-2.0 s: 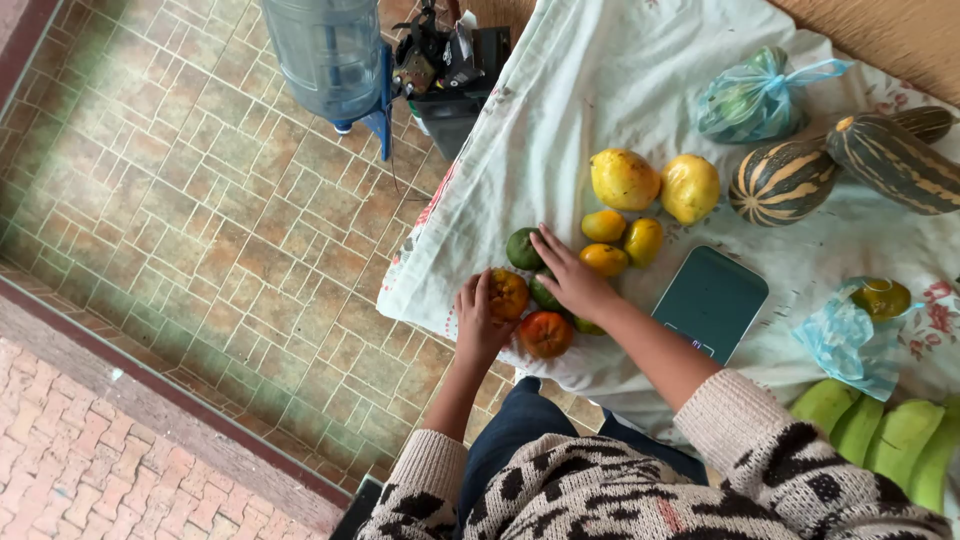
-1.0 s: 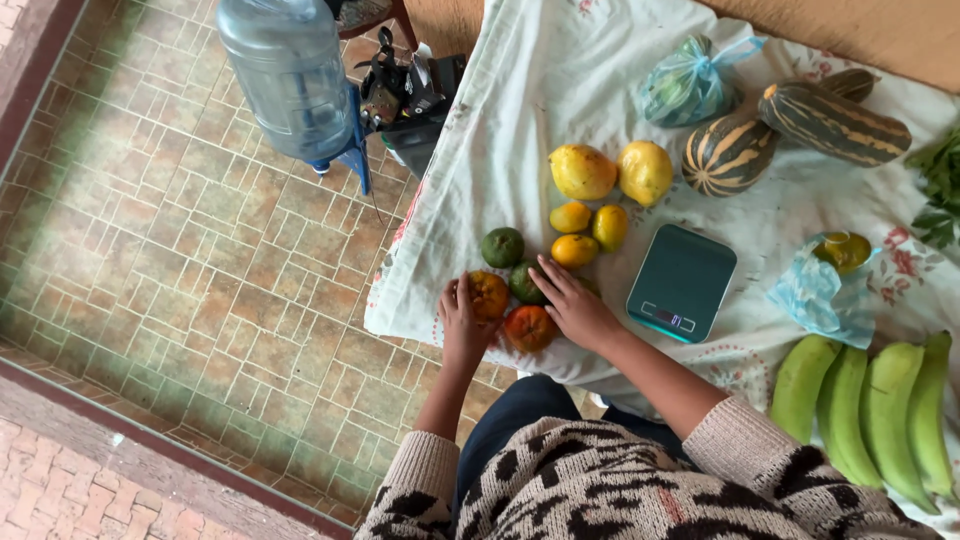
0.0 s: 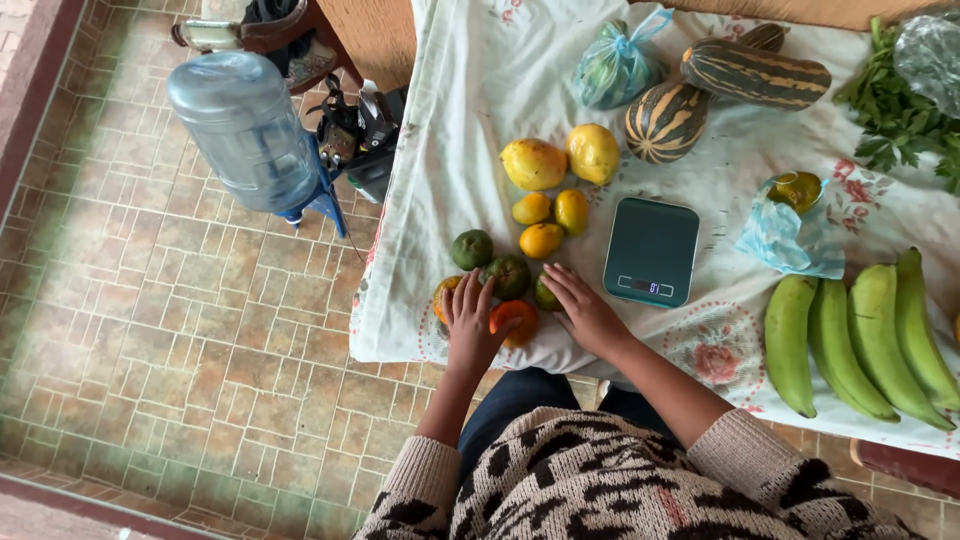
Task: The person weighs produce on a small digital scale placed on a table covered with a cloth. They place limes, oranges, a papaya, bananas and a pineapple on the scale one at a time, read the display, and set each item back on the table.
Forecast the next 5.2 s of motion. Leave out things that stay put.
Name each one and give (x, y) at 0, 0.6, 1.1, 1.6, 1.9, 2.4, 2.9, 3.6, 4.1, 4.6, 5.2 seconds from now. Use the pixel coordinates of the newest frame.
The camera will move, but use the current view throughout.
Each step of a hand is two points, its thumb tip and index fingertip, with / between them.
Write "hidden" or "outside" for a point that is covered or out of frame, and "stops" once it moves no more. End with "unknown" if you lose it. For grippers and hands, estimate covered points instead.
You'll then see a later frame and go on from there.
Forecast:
left hand: (517, 320)/(489, 278) (525, 325)/(488, 280) (523, 331)/(487, 287) (533, 344)/(519, 307) (528, 347)/(512, 306) (522, 346)/(512, 309) (522, 345)/(512, 309) (523, 342)/(513, 302) (533, 310)/(529, 288) (623, 282)/(629, 260) (705, 259)/(708, 234)
right hand: (556, 313)/(541, 276) (562, 316)/(543, 274) (560, 315)/(539, 279) (549, 312)/(532, 273) (546, 311)/(532, 273) (547, 313)/(532, 276) (544, 313)/(532, 276) (548, 321)/(537, 276) (592, 307)/(587, 284) (683, 298)/(689, 281) (763, 247)/(777, 241)

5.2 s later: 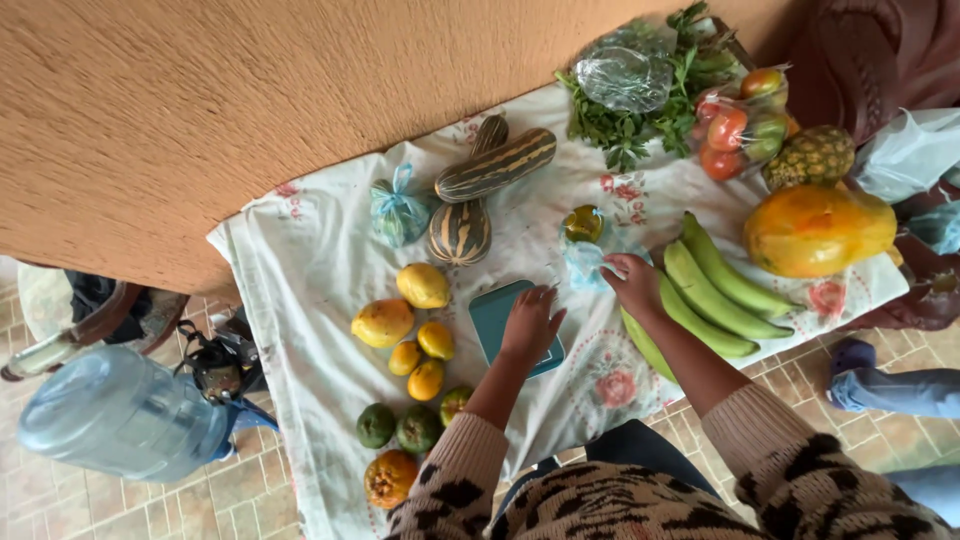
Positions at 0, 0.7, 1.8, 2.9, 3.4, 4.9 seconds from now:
yellow-green citrus fruit: (582, 225) (584, 236) (642, 245) (571, 323) (510, 338) (510, 320)
open light blue plastic bag: (595, 261) (593, 287) (593, 262) stops
left hand: (563, 312)/(554, 291) (570, 255)/(558, 241) (557, 229)/(543, 213) (544, 346)/(535, 324) (524, 357)/(489, 323) (462, 368)/(436, 349)
right hand: (601, 269)/(607, 257) (577, 248)/(594, 216) (657, 254)/(642, 228) (600, 316)/(571, 305) (537, 320)/(521, 317) (595, 334)/(588, 321)

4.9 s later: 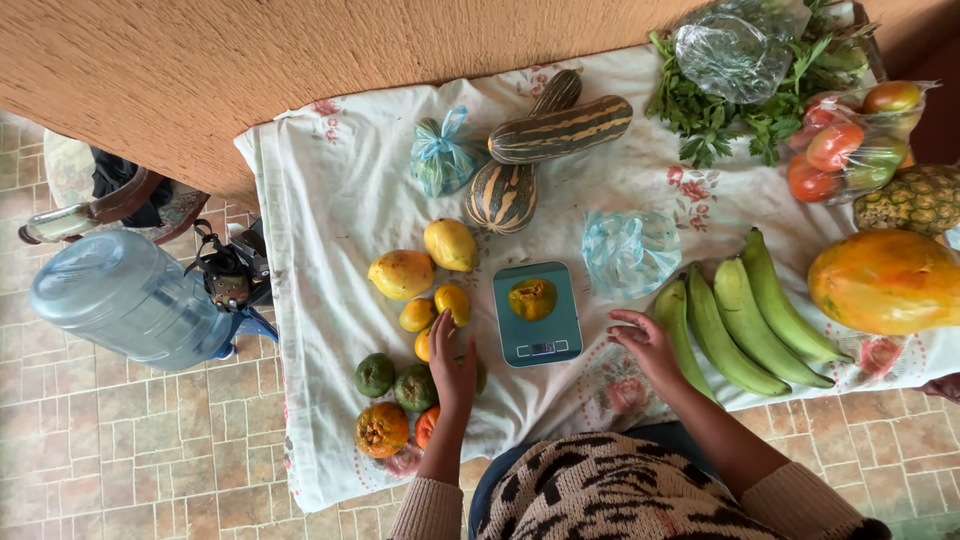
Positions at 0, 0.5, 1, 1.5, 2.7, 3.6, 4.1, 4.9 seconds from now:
yellow-green citrus fruit: (533, 299) (533, 299) (533, 299) (524, 299) (619, 262) stops
left hand: (470, 336)/(448, 310) (475, 333)/(457, 310) (517, 326)/(485, 287) (498, 328)/(497, 296) (597, 247)/(587, 235) (585, 271)/(565, 247) (466, 373)/(456, 355) (448, 406)/(442, 396)
right hand: (616, 330)/(612, 315) (617, 329)/(611, 320) (578, 328)/(582, 303) (532, 329)/(518, 277) (613, 290)/(617, 250) (653, 279)/(666, 259) (552, 342)/(553, 327) (477, 392)/(454, 360)

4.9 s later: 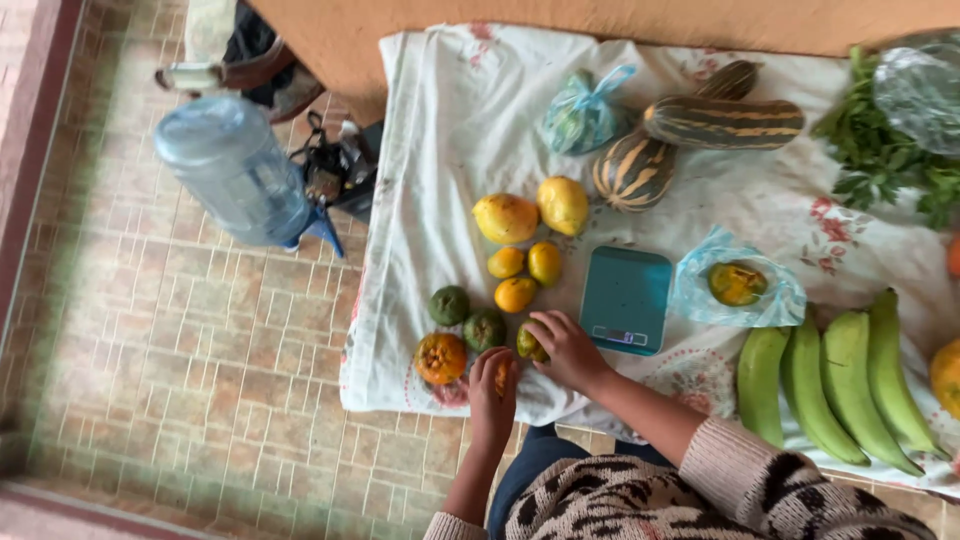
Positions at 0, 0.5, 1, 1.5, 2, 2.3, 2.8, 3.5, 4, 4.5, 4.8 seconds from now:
open light blue plastic bag: (737, 285) (737, 285) (726, 269) (723, 270) (743, 270) (743, 270) (743, 270) (743, 270) (743, 270) (751, 273) (752, 259)
mottled green citrus fruit: (533, 342) (686, 299) (736, 261) (732, 263) (736, 251) stops
red-orange mandarin: (501, 378) (501, 378) (501, 378) (501, 378) (501, 378) (501, 378) (487, 378) (540, 367) (700, 337) (725, 285) (718, 280)
left hand: (514, 365)/(510, 354) (647, 300)/(644, 282) (715, 249)/(713, 239) (712, 256)/(708, 250) (655, 293)/(650, 272) (551, 346)/(547, 332) (458, 395)/(455, 386) (498, 371)/(496, 361) (661, 315)/(659, 300) (704, 290)/(687, 291) (710, 292)/(697, 298)
right hand: (538, 363)/(527, 325) (660, 314)/(697, 279) (712, 265)/(749, 246) (720, 264)/(749, 248) (685, 303)/(693, 288) (574, 339)/(577, 325) (492, 402)/(487, 357) (536, 393)/(544, 346) (676, 355)/(721, 320) (743, 287)/(742, 283) (717, 279)/(721, 272)

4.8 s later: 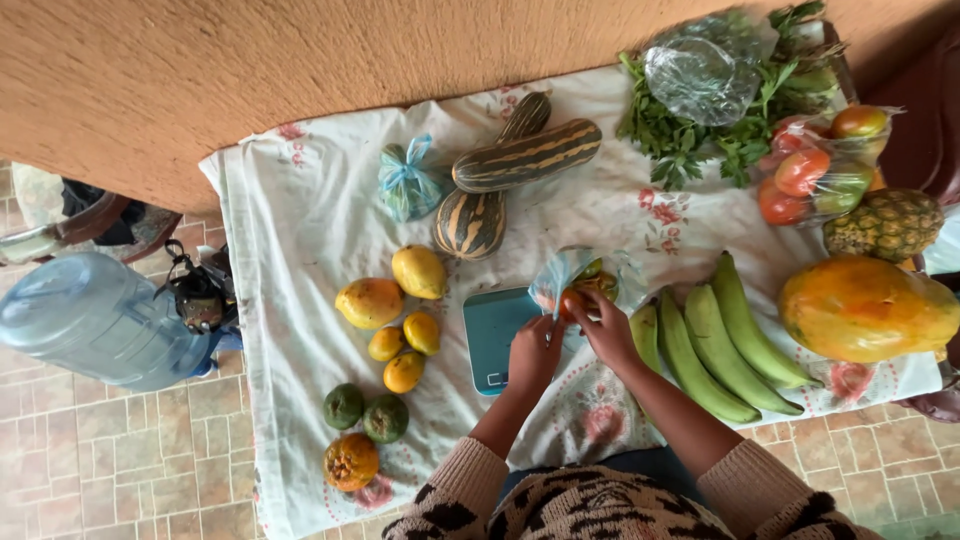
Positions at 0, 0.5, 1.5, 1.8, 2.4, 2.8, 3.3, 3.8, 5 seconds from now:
open light blue plastic bag: (585, 282) (581, 283) (570, 302) (570, 302) (570, 302) (570, 302) (570, 302) (570, 302) (577, 306)
red-orange mandarin: (573, 303) (554, 293) (541, 304) stops
bumpy orange mandarin: (351, 462) (351, 462) (351, 462) (351, 462) (340, 471) (347, 487) (472, 386) (621, 302) (572, 326)
left hand: (562, 322)/(556, 330) (562, 325)/(556, 332) (448, 421)/(450, 414) (389, 468)/(389, 459) (354, 533)/(353, 524) (359, 526)/(355, 516) (429, 433)/(429, 422) (581, 350)/(558, 344) (591, 389)/(585, 391)
right hand: (569, 304)/(576, 292) (557, 303)/(577, 276) (465, 380)/(460, 366) (387, 459)/(373, 446) (361, 493)/(310, 473) (359, 512)/(314, 487) (463, 427)/(470, 363) (634, 307)/(631, 282) (558, 350)/(591, 315)

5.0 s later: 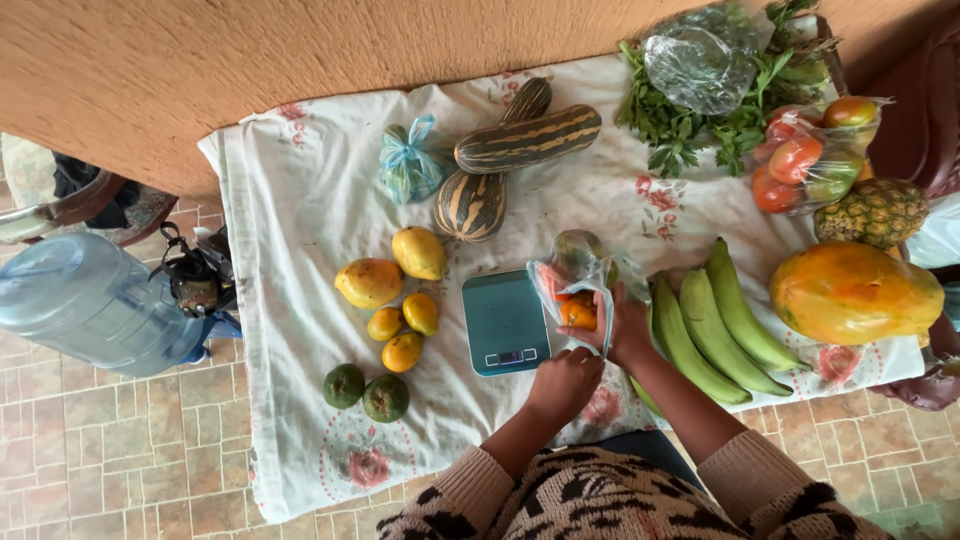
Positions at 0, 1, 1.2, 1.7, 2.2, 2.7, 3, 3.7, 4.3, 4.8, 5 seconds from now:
bumpy orange mandarin: (579, 309) (577, 331) stops
dark green citrus fruit: (386, 397) (386, 397) (386, 397) (381, 413) (476, 402) (623, 333) (619, 315) hidden hidden (573, 322) (573, 322)
left hand: (598, 371)/(591, 372) (428, 422)/(429, 416) (397, 451)/(398, 444) (376, 491)/(373, 487) (442, 420)/(443, 416) (583, 328)/(574, 316) (601, 308)/(593, 305) (606, 331)/(602, 330) (551, 359)/(546, 342) (410, 406)/(405, 399) (398, 433)/(392, 425)
right hand: (564, 332)/(598, 299) (450, 401)/(449, 383) (402, 430)/(391, 410) (393, 433)/(362, 404) (473, 429)/(468, 383) (601, 352)/(638, 310) (600, 333)/(636, 294) (598, 307)/(616, 291) (607, 346)/(620, 326) (495, 395)/(494, 383) (427, 415)/(416, 396)

